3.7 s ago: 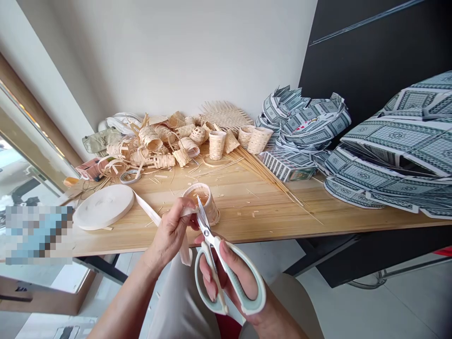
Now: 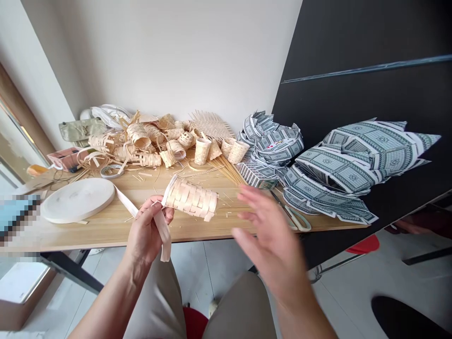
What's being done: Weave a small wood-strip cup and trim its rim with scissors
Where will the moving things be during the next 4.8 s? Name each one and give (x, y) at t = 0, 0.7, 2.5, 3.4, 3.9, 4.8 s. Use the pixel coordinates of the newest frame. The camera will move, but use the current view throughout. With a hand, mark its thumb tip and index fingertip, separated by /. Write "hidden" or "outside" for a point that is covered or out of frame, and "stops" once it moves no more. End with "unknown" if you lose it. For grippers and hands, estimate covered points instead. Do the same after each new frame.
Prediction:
scissors with pale green and white handles: (290, 213) (290, 213) (286, 212) (244, 241) (231, 228) (226, 213)
woven wood-strip cup with white rim: (191, 199) (219, 219) (185, 218) (178, 220) stops
white ribbon strip: (147, 217) (135, 211) stops
left hand: (162, 204)/(165, 205) (211, 240)/(200, 202) (184, 233)/(173, 203) (176, 231)/(168, 204) (179, 233)/(169, 205) (176, 231)/(168, 204)
right hand: (225, 226)/(237, 192) (225, 242)/(219, 205) (281, 213)/(283, 210) (255, 243)/(240, 238) (250, 230)/(234, 233) (233, 220)/(236, 233)

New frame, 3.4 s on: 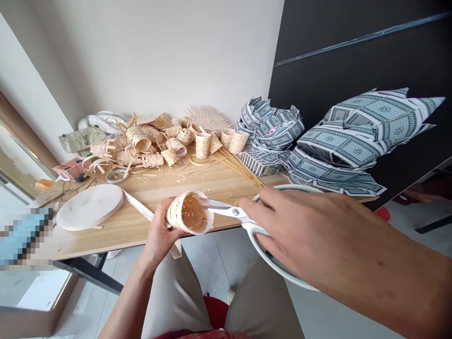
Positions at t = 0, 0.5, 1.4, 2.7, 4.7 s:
scissors with pale green and white handles: (258, 224) (243, 213) (237, 200) (239, 203) (271, 231)
woven wood-strip cup with white rim: (189, 214) (191, 213) (191, 212) (188, 211) (179, 213)
left hand: (189, 225)/(177, 200) (192, 226)/(179, 200) (189, 224)/(178, 199) (188, 225)/(178, 198) (181, 221)/(163, 196)
right hand: (268, 224)/(253, 221) (262, 212)/(247, 217) (245, 206)/(249, 217) (248, 206)/(241, 212) (269, 224)/(255, 217)

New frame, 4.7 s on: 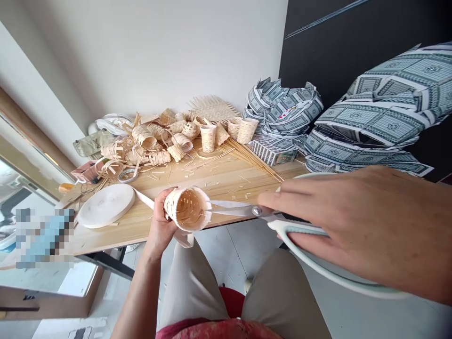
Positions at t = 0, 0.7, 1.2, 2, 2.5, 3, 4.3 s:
scissors with pale green and white handles: (286, 222) (238, 242) (235, 238) (227, 234) (226, 223) (230, 217) (230, 233)
woven wood-strip cup with white rim: (188, 208) (178, 217) (177, 218) (177, 217) (180, 216) (183, 216) (186, 213)
left hand: (191, 216)/(171, 192) (174, 212)/(157, 197) (170, 210)/(154, 198) (170, 210)/(152, 200) unknown
right hand: (283, 215)/(267, 208) (263, 257)/(245, 255) (253, 252)/(234, 249) (253, 248)/(230, 243) (249, 234)/(231, 234) (249, 221)/(235, 223) (237, 234)/(228, 230)

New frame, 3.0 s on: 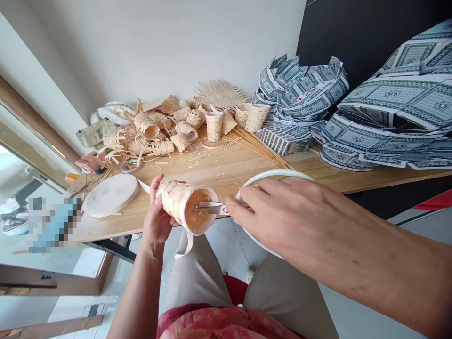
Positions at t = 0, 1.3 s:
scissors with pale green and white handles: (240, 207) (239, 224)
right hand: (262, 211)/(246, 214) (247, 226)/(237, 221)

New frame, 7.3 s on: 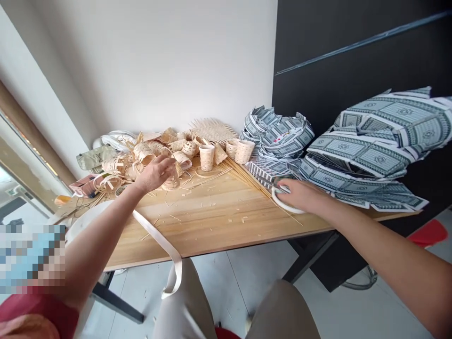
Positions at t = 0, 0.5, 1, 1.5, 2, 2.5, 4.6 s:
scissors with pale green and white handles: (281, 193) (288, 201) (298, 204) stops
woven wood-strip cup with white rim: (169, 176) (159, 167) (180, 176) (219, 172) (231, 177) (188, 161) (204, 163)
left hand: (171, 169)/(171, 158) (146, 158)/(153, 158) (164, 164)/(170, 162) (206, 170)/(202, 164) (234, 193)/(235, 166) (190, 158)/(188, 152) (208, 162)/(198, 150)
right hand: (278, 189)/(277, 188) (289, 195)/(283, 203) (280, 193)/(268, 195) (230, 175)/(231, 159) (232, 184)/(233, 162) (273, 202)/(265, 195) (276, 204)/(266, 207)

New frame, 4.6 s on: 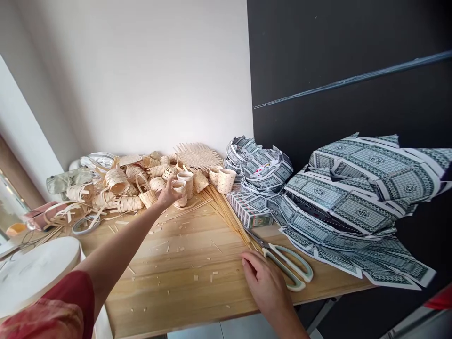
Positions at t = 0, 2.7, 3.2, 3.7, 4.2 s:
woven wood-strip cup with unfinished rim: (151, 160) (151, 158) (149, 152) (158, 156) (151, 198)
left hand: (183, 193)/(174, 178) (161, 165)/(159, 162) (153, 151)/(152, 150) (141, 148)/(145, 149) (135, 189)/(138, 190)

